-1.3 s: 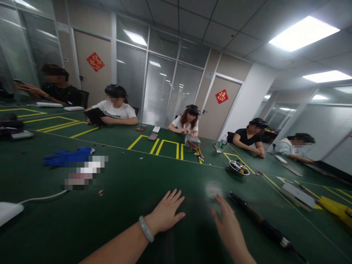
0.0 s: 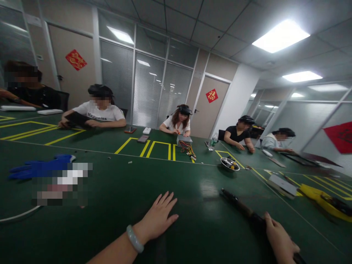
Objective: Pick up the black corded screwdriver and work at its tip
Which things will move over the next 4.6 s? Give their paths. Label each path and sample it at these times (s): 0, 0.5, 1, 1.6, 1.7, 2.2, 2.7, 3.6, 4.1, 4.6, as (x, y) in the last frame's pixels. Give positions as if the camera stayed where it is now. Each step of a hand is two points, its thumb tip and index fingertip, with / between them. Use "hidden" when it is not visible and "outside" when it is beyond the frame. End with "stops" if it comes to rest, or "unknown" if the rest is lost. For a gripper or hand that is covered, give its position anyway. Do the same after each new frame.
black corded electric screwdriver: hidden (185, 197) (150, 201) (150, 202) (149, 202) (153, 202) (153, 201) (152, 201) (150, 202) (145, 202)
left hand: (177, 217)/(179, 200) (179, 217)/(183, 193) (172, 210)/(180, 193) (174, 211)/(178, 205) (173, 211)/(177, 206) (174, 211)/(178, 207) (176, 211)/(178, 208) (178, 210)/(178, 210) (176, 211)/(178, 209) (172, 209)/(177, 206)

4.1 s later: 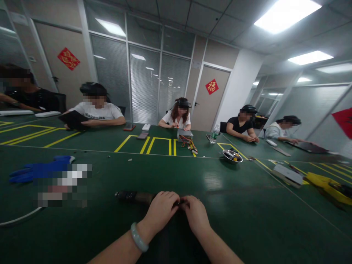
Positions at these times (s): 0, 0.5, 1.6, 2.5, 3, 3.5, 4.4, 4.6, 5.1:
black corded electric screwdriver: (150, 199) (144, 199) (145, 198) (208, 201) (241, 202) stops
left hand: (177, 206)/(179, 204) (173, 204)/(178, 200) (173, 205)/(178, 201) (176, 210)/(176, 188) (178, 218)/(184, 199) (175, 228)/(191, 210) (176, 230)/(191, 208) (177, 230)/(191, 209) (182, 231)/(188, 206)

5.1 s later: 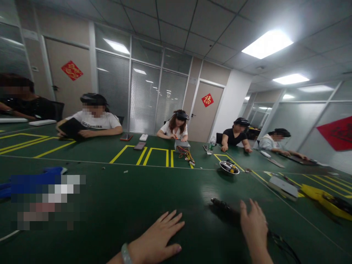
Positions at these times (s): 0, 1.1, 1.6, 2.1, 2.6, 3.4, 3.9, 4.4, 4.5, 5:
black corded electric screwdriver: (238, 217) (184, 210) (148, 211) (148, 209) (151, 209) (151, 209) (150, 210) (148, 212) stops
left hand: (180, 252)/(186, 223) (180, 237)/(184, 205) (174, 219)/(176, 200) (171, 220)/(177, 206) (172, 220)/(180, 213) (176, 220)/(179, 217) stops
right hand: (242, 204)/(249, 201) (199, 219)/(199, 208) (178, 229)/(177, 207) (196, 233)/(195, 228) (194, 225)/(191, 227) (187, 221)/(185, 221) (184, 220)/(182, 222) stops

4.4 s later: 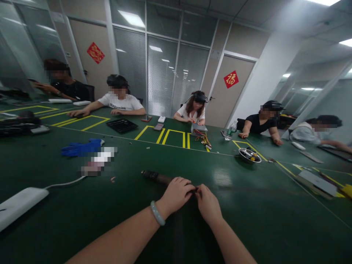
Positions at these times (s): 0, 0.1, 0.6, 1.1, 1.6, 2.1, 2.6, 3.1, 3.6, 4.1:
black corded electric screwdriver: (169, 182) (168, 181) (167, 181) (169, 181) (180, 187) (234, 200) (290, 213) stops
left hand: (192, 194)/(196, 190) (192, 194)/(196, 190) (192, 193)/(196, 191) (191, 195)/(197, 190) (193, 203)/(198, 182) (193, 203)/(194, 182) (194, 206)/(198, 188) (188, 210)/(202, 198) unknown
right hand: (200, 194)/(198, 194) (200, 194)/(198, 194) (198, 192)/(197, 193) (199, 193)/(198, 194) (213, 200)/(212, 201) unknown

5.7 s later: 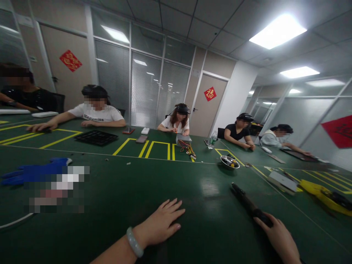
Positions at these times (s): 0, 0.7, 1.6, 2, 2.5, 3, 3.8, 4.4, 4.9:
black corded electric screwdriver: (253, 208) (158, 198) (157, 199) (148, 206) stops
left hand: (179, 227)/(186, 210) (178, 209)/(179, 189) (177, 211)/(180, 198) (169, 215)/(174, 204) (174, 215)/(175, 209) (174, 215)/(178, 209) (175, 215)/(177, 214) stops
right hand: (258, 216)/(260, 213) (175, 210)/(169, 193) (199, 229)/(199, 228) (191, 216)/(189, 214) (187, 211)/(183, 210) (192, 220)/(187, 218) (187, 215)/(184, 216) stops

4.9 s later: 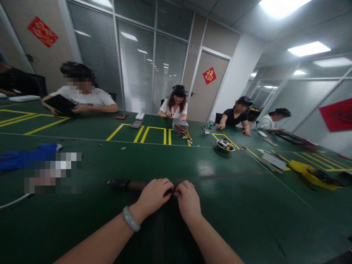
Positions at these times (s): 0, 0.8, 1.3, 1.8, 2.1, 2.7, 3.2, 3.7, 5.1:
black corded electric screwdriver: (141, 186) (149, 189) (190, 194) (248, 200) (248, 200) (248, 200) (252, 200) (234, 192) (142, 182)
left hand: (170, 194)/(172, 192) (173, 202)/(177, 180) (172, 203)/(170, 174) unknown
right hand: (178, 192)/(176, 193) (185, 191)/(183, 192) unknown

